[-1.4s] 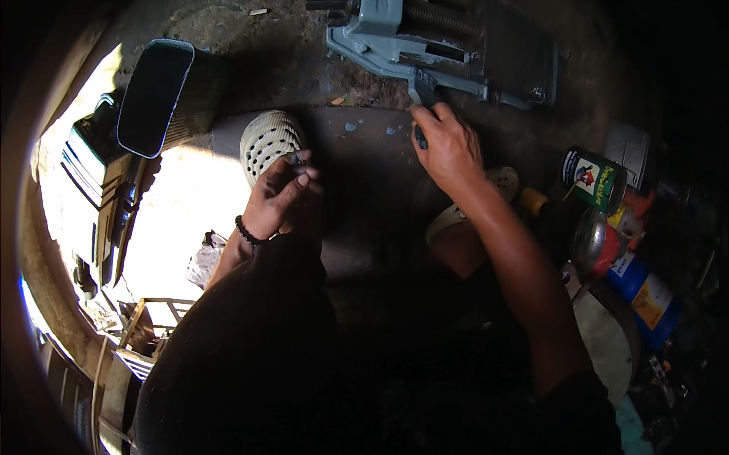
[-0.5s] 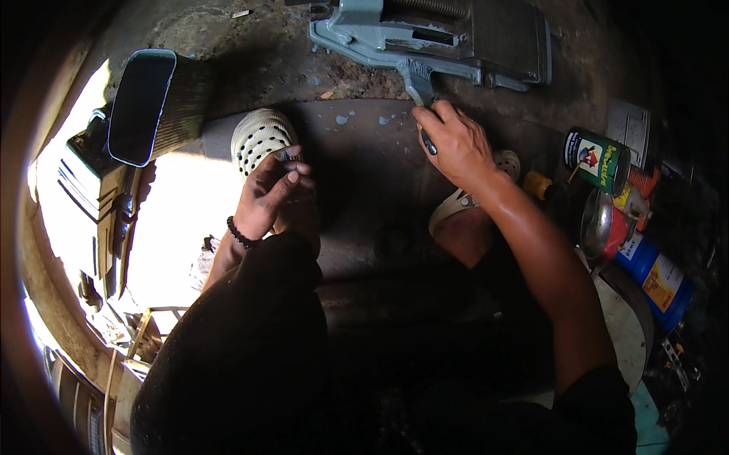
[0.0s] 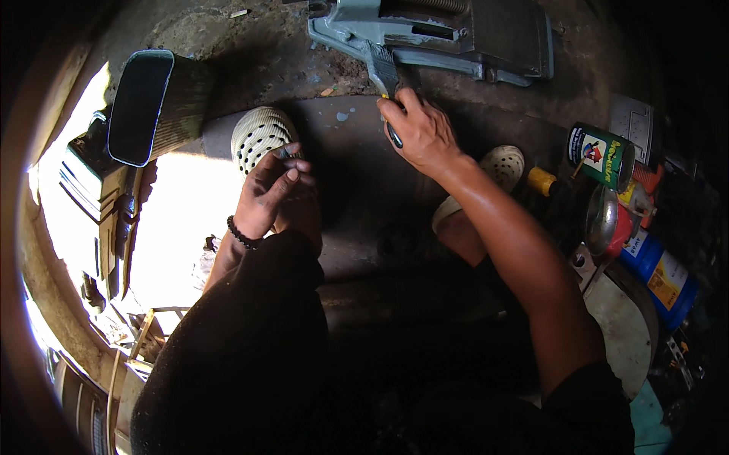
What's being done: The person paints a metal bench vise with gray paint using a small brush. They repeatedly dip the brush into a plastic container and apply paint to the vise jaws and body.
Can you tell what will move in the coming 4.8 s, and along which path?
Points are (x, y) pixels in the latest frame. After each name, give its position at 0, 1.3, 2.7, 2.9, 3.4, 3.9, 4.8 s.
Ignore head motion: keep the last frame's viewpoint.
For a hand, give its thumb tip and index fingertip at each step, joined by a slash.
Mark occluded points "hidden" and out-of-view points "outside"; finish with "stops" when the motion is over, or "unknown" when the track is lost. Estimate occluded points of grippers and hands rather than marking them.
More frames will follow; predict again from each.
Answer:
paintbrush with yellow and black handle: (386, 93) (432, 107) (426, 82) (425, 94) (482, 93) (503, 94) (533, 110)
right hand: (394, 124)/(382, 108) (433, 119)/(434, 104) (412, 86)/(429, 85) (415, 102)/(430, 102) (473, 91)/(481, 97) (497, 91)/(501, 98) (528, 107)/(534, 112)

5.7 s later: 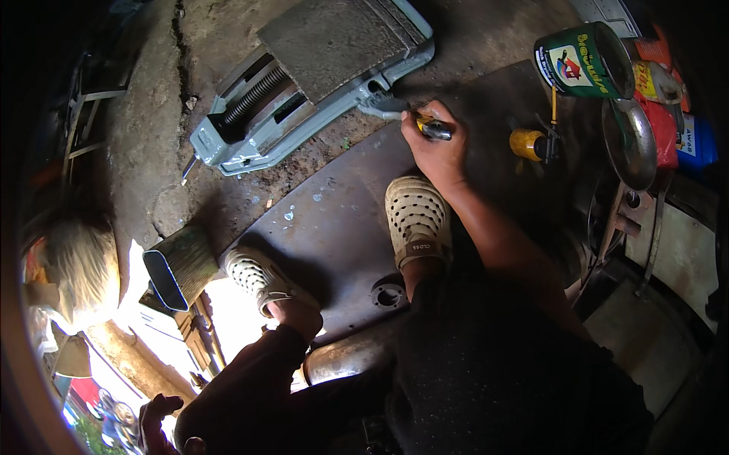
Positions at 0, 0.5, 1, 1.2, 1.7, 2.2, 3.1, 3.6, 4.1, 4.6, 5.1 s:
paintbrush with yellow and black handle: (409, 115) (391, 111) (408, 104) (366, 138) (409, 105) (440, 95) (437, 93) (353, 138) (459, 85) (400, 105) (393, 106)
left hand: (201, 431)/(164, 385) (196, 422)/(159, 380) (177, 414)/(145, 375) (178, 415)/(147, 377) (176, 410)/(144, 371) (175, 410)/(144, 373) (168, 406)/(142, 369) (160, 388)/(137, 347) (161, 388)/(137, 343) (165, 394)/(141, 348) (172, 401)/(145, 362)
right hand: (398, 116)/(411, 118) (384, 118)/(397, 115) (402, 110)/(413, 109) (365, 144)/(372, 138) (399, 112)/(406, 99) (434, 98)/(441, 90) (432, 98)/(438, 91) (350, 148)/(346, 131) (455, 88)/(458, 79) (395, 113)/(398, 104) (385, 113)/(386, 104)

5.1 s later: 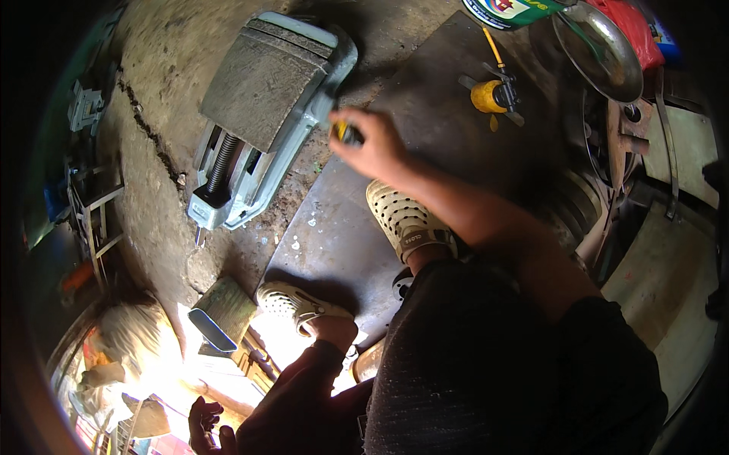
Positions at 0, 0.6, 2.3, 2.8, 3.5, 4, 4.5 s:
paintbrush with yellow and black handle: (334, 123) (363, 94) (337, 154) (369, 81) (380, 68) (312, 188) (352, 129)
right hand: (330, 133)/(326, 124) (358, 102)/(358, 90) (339, 163)/(335, 151) (366, 93)/(367, 80) (369, 76)/(373, 67) (315, 197)/(307, 181) (350, 139)/(346, 125)

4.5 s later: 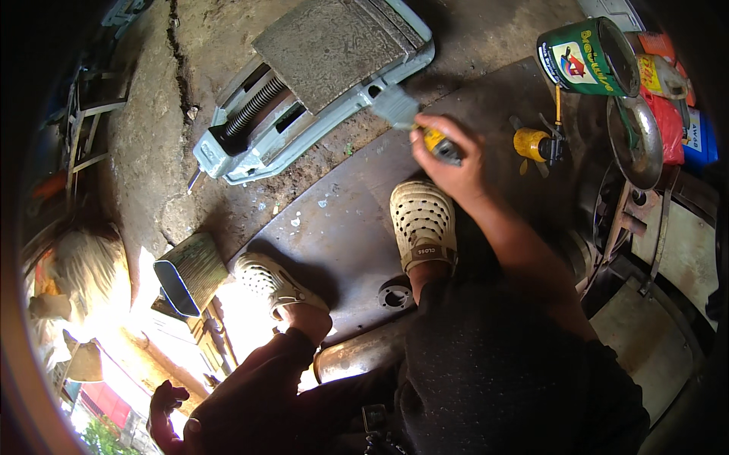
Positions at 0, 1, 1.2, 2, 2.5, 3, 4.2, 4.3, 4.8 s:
paintbrush with yellow and black handle: (419, 126) (417, 107) (444, 64) (451, 71) (454, 60) (490, 70) (520, 47) (540, 57) outside
left hand: (197, 417)/(165, 374) (181, 403)/(160, 370) (178, 397)/(159, 365) (168, 357)/(151, 320) (173, 365)/(166, 340) (170, 359)/(162, 341) (118, 365)/(108, 348) (134, 364)/(123, 353) (202, 311)/(181, 311)
right hand: (412, 136)/(416, 120) (413, 114)/(415, 107) (440, 68)/(440, 62) (449, 73)/(453, 68) (445, 62)/(452, 57) (480, 67)/(486, 64) (514, 51)/(515, 44) (537, 61)/(538, 51) (576, 28)/outside

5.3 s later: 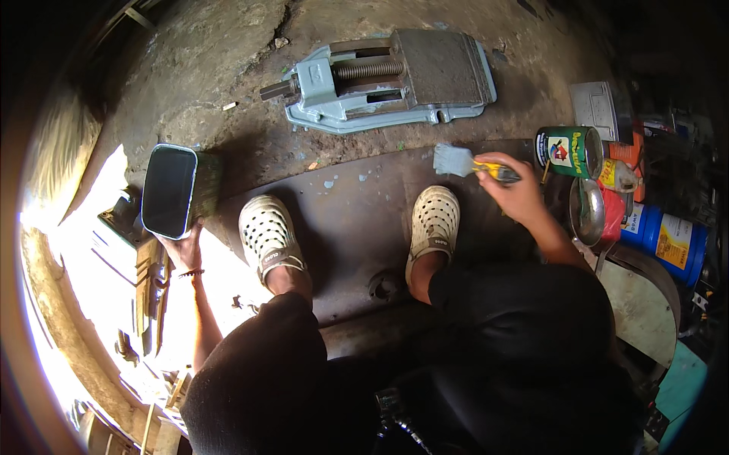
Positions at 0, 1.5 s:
paintbrush with yellow and black handle: (476, 166) (467, 150)

